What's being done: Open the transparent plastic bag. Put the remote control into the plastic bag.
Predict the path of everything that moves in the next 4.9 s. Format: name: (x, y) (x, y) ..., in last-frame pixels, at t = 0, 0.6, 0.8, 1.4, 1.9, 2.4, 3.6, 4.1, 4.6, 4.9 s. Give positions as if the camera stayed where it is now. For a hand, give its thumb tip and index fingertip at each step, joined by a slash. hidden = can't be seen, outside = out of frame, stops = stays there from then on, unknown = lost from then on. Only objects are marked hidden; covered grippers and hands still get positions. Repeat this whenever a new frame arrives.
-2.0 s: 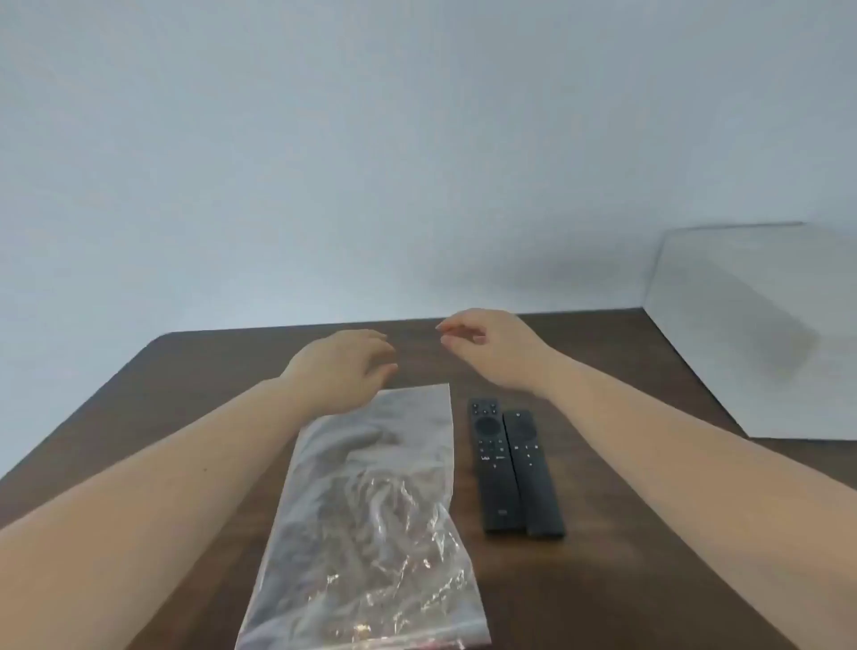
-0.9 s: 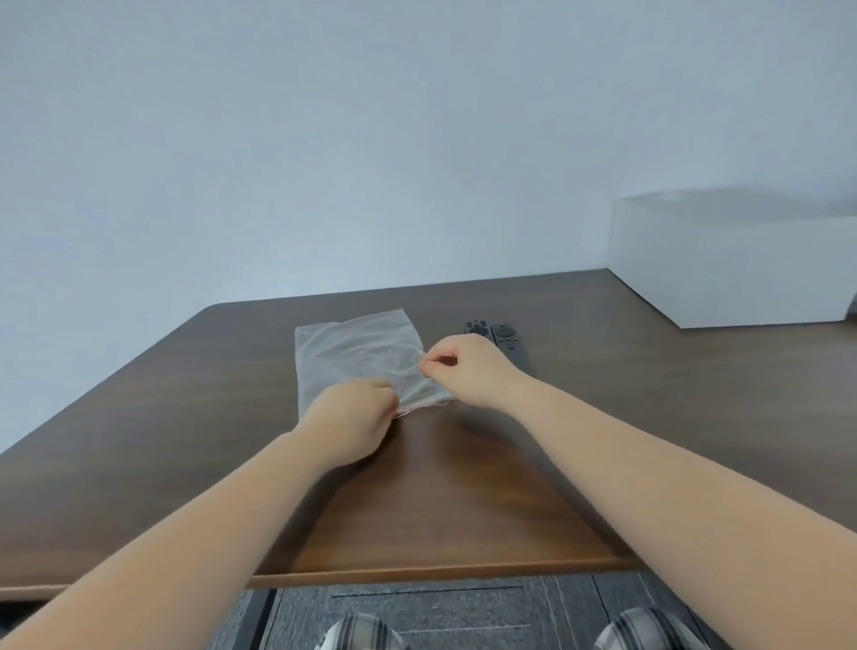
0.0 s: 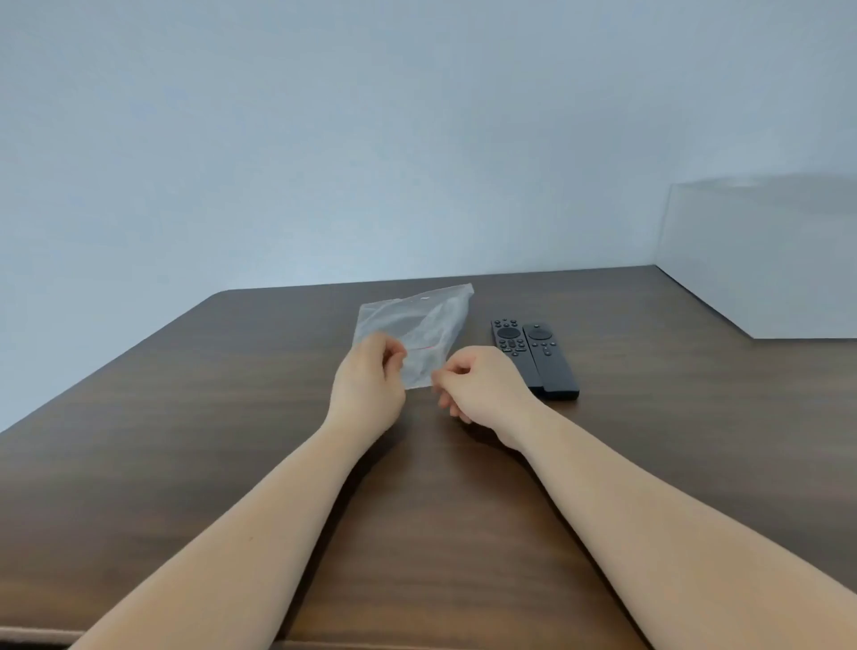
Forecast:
transparent plastic zip bag: (415, 332) (421, 332) (403, 334) (420, 351) (403, 346) (357, 334) (405, 336) (412, 344) stops
black remote with many buttons: (514, 351) (514, 351) (514, 351) (509, 336) (496, 273) (430, 349) (390, 342) (379, 334) stops
black remote with few buttons: (550, 360) (550, 360) (550, 360) (550, 360) (550, 360) (550, 360) (550, 360) (550, 360) (541, 349) (476, 289)
left hand: (391, 353)/(399, 358) (372, 365)/(381, 317) (333, 345)/(352, 306) (405, 363)/(410, 366) (374, 365)/(358, 394) (352, 337)/(366, 354) (401, 347)/(413, 359) stops
right hand: (441, 374)/(438, 390) (464, 372)/(455, 374) (468, 363)/(461, 366) (484, 372)/(512, 351) (508, 294)/(512, 302) (447, 348)/(447, 340) (418, 379)/(419, 379) (459, 350)/(465, 372) (560, 367)/(559, 349) (494, 307)/(493, 301)

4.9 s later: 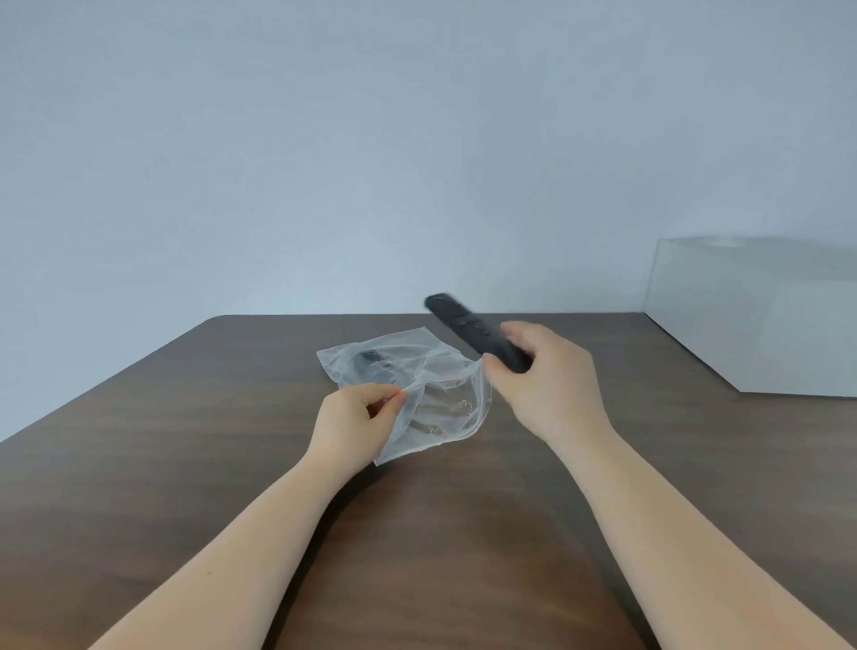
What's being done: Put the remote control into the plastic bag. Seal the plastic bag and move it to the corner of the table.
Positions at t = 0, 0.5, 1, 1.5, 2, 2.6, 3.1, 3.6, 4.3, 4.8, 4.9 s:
transparent plastic zip bag: (412, 382) (403, 377) (399, 371) (398, 371) (396, 371) (404, 385) (400, 376) (394, 369) stops
black remote with many buttons: (384, 371) (384, 371) (384, 371) (384, 371) (384, 371) (384, 371) (372, 371) (370, 368) (367, 362) stops
black remote with few buttons: (479, 334) (440, 395) (439, 406) (428, 398) (404, 368) (405, 365) (401, 368) (387, 359) (394, 365) stops
left hand: (401, 391)/(411, 394) (375, 376)/(386, 390) (392, 381)/(404, 395) (391, 380)/(394, 402) (392, 384)/(390, 405) (411, 473)/(428, 394) (391, 405)/(401, 403) (389, 382)/(394, 375) (400, 387)/(404, 390) (398, 392)/(403, 396) (399, 391)/(403, 397)
right hand: (494, 351)/(494, 345) (455, 397)/(466, 398) (437, 431)/(466, 409) (451, 418)/(460, 427) (450, 406)/(438, 404) (483, 404)/(460, 392) (480, 389)/(472, 387) (427, 386)/(423, 385) (406, 391)/(397, 389) (408, 391)/(403, 396) (408, 391)/(403, 396)

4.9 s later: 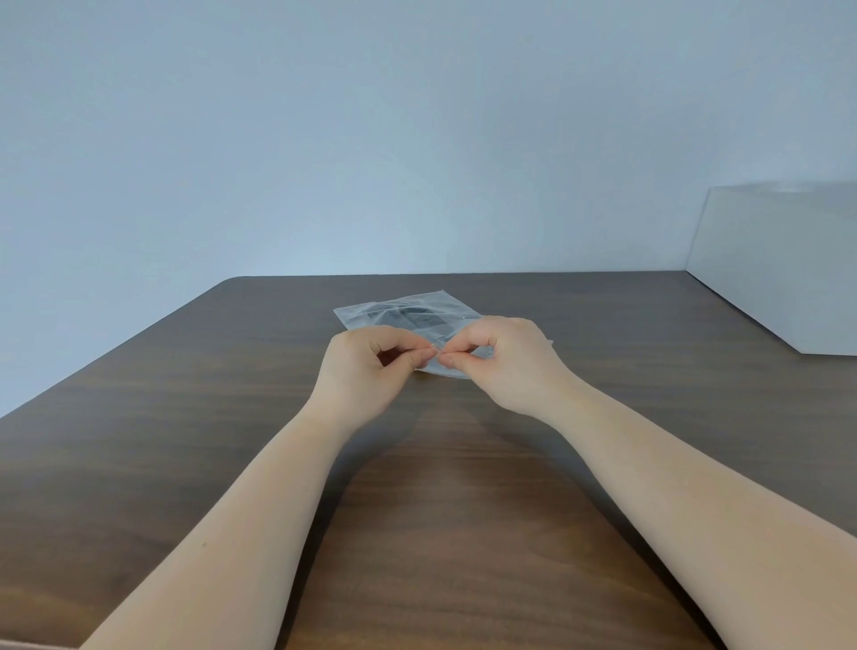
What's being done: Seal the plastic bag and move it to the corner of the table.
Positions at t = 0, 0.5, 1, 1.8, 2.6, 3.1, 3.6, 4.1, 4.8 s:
transparent plastic zip bag: (426, 326) (424, 325) (423, 326) (429, 332) (448, 346) (502, 325) (625, 309) (665, 296) (670, 302)
black remote with many buttons: (392, 320) (392, 321) (397, 322) (397, 325) (411, 333) (472, 314) (601, 296) (652, 285) (651, 284)
black remote with few buttons: (426, 322) (425, 321) (433, 321) (432, 323) (440, 329) (499, 312) (625, 296) (676, 286) (677, 284)
left hand: (430, 350)/(436, 356) (428, 351)/(430, 361) (382, 341)/(384, 353) (377, 349)/(378, 363) (435, 355)/(395, 319) (487, 340)/(461, 313) (610, 320)/(583, 314) (662, 307)/(635, 303) (614, 331)/(583, 342)
right hand: (440, 351)/(435, 356) (439, 351)/(436, 369) (489, 347)/(491, 362) (534, 337)/(557, 358) (512, 321)/(519, 315) (544, 310)/(535, 292) (679, 302)/(663, 283) (735, 285)/(719, 275) (750, 315)/(754, 338)

